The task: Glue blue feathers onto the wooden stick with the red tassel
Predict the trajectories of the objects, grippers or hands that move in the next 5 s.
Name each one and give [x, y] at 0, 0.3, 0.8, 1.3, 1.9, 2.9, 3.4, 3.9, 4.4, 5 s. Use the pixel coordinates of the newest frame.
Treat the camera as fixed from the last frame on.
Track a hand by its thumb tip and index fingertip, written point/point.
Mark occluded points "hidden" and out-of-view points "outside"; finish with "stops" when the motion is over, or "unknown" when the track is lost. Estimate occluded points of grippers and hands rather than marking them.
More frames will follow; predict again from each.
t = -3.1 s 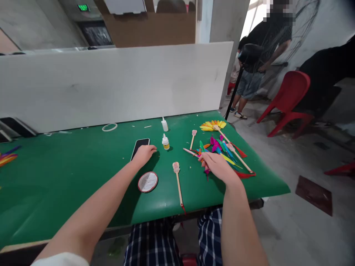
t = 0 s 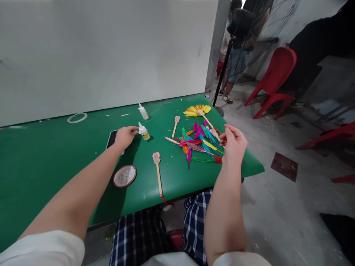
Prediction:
brownish-pink feather: [196, 148] [196, 148] [196, 148] [191, 158] [191, 160] [190, 158] [190, 157] [190, 157] [188, 158] [207, 144]
left hand: [137, 132]/[138, 129] [136, 127]/[135, 131] [125, 119]/[126, 120] [135, 135]/[132, 126] [133, 140]/[131, 131] [133, 141]/[131, 132] [134, 142]/[133, 133] [163, 174]/[170, 167] [165, 179]/[169, 170] [170, 175]/[174, 167]
right hand: [226, 127]/[224, 125] [220, 130]/[215, 133] [208, 148]/[208, 147] [201, 149]/[203, 146] [199, 145]/[201, 144] [198, 145]/[199, 146] [202, 138]/[202, 143] [218, 127]/[212, 131] [192, 161]/[193, 156] [210, 142]/[212, 141]

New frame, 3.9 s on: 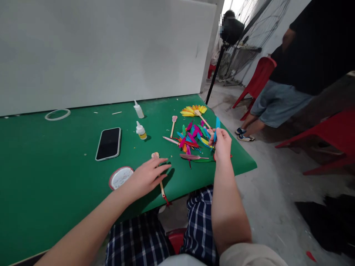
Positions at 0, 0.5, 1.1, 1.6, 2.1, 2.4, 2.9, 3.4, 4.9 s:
wooden stick with red tassel: [161, 183] [163, 179] [167, 176] [166, 174] [166, 168] stops
brownish-pink feather: [190, 157] [187, 157] [206, 144] hidden hidden hidden hidden hidden [205, 143]
left hand: [164, 175]/[170, 167] [166, 179]/[169, 170] [171, 175]/[173, 167] [170, 194]/[176, 172] [172, 184]/[175, 166] [175, 177]/[179, 163] [186, 146]/[186, 144] [181, 143]/[183, 140] [179, 137]/[178, 137]
right hand: [217, 127]/[211, 131] [191, 160]/[192, 155] [208, 141]/[209, 141] [195, 146]/[197, 146] [194, 145]/[197, 145] [193, 148]/[196, 147] [195, 145]/[196, 143] [200, 142]/[200, 146] [208, 133]/[203, 138]

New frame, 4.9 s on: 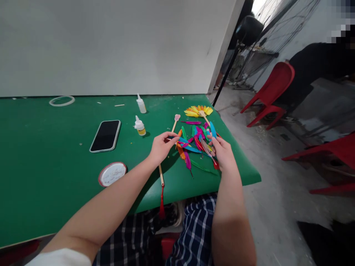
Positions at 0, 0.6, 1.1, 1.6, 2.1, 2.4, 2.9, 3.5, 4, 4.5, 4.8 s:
small bunch of blue feathers: [190, 148] [190, 149] [182, 151] [179, 142] [173, 136] [175, 137] [175, 138] [173, 136] [172, 139] [176, 136] [172, 134]
left hand: [179, 138]/[178, 137] [180, 145]/[181, 143] [174, 145]/[178, 145] [175, 133]/[174, 127] [177, 135]/[178, 138] [179, 136]/[177, 141] [178, 136]/[177, 138] [177, 136]/[176, 138] [177, 135]/[177, 135] [181, 140]/[183, 140] [180, 138]/[181, 142]
right hand: [211, 137]/[205, 141] [204, 137]/[202, 142] [181, 150]/[178, 143] [185, 146]/[182, 137] [182, 144]/[178, 136] [185, 148]/[183, 149] [182, 154]/[182, 157] [184, 154]/[183, 157] [203, 142]/[201, 143] [187, 153]/[186, 154] [196, 148]/[194, 149]

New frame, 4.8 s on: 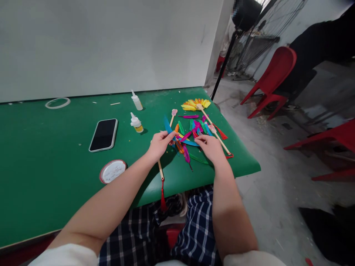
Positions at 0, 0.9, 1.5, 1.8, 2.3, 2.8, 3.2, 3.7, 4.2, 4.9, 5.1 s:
small bunch of blue feathers: [169, 129] [170, 128] [171, 127] [170, 129] [149, 137] [153, 138] [155, 140] stops
left hand: [176, 132]/[178, 136] [178, 134]/[179, 138] [177, 133]/[178, 138] [174, 130]/[178, 135] [153, 136]/[153, 136] [158, 140]/[154, 135] [159, 142]/[155, 135] stops
right hand: [194, 142]/[192, 143] [211, 138]/[213, 136] [208, 136]/[210, 141] [203, 139]/[210, 147] [201, 140]/[202, 145] [194, 150]/[195, 145] [210, 140]/[207, 140] [211, 141]/[214, 141] [213, 138]/[213, 141] [214, 142]/[218, 143] [209, 148]/[213, 150]

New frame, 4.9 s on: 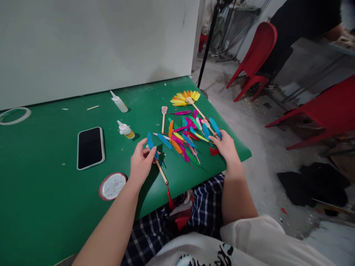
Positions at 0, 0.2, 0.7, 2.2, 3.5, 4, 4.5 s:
small bunch of blue feathers: [152, 146] [152, 145] [152, 146] [160, 142] [171, 152] stops
blue feather: hidden hidden hidden [193, 134] [177, 146] [174, 148] [174, 148]
left hand: [157, 147]/[150, 140] [157, 147]/[151, 139] [157, 147]/[150, 140] [161, 137]/[164, 141] [171, 145]/[170, 151] [171, 144]/[168, 153] [172, 145]/[172, 148]
right hand: [210, 137]/[213, 138] [206, 143]/[209, 145] [209, 142]/[210, 144] [194, 139]/[194, 135] [178, 153]/[181, 156] [176, 155]/[179, 158] [175, 157]/[179, 159]

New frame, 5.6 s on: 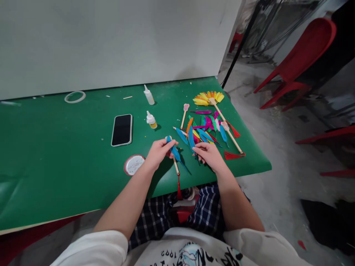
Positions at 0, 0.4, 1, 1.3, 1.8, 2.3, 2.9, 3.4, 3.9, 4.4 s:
glue bottle with yellow label: [151, 120] [151, 120] [151, 120] [151, 120] [151, 120] [153, 123] [182, 117] [173, 121] [182, 118] [192, 115]
round white lid with red rim: [134, 166] [134, 166] [134, 166] [134, 166] [134, 166] [134, 166] [134, 166] [134, 166] [129, 153] [149, 137]
small bunch of blue feathers: [174, 151] [162, 162] [147, 158] [146, 158] [160, 140] [155, 147] [146, 142] [108, 150] [134, 163] [152, 139]
blue feather: [191, 139] [187, 144] [186, 148] [187, 150] stops
left hand: [177, 141]/[178, 144] [158, 152]/[163, 155] [142, 148]/[146, 151] [143, 147]/[147, 151] [155, 131]/[162, 135] [156, 148]/[159, 145] [149, 139]/[149, 140] [107, 144]/[116, 147] [136, 158]/[142, 161] [153, 141]/[157, 145]
right hand: [192, 148]/[193, 150] [191, 150]/[190, 152] [190, 151]/[191, 154] [195, 152]/[197, 155] [165, 128]/[167, 125] [149, 128]/[153, 124] [180, 120]/[182, 122] [168, 123]/[172, 121] [176, 118]/[180, 117] [186, 115]/[189, 114]

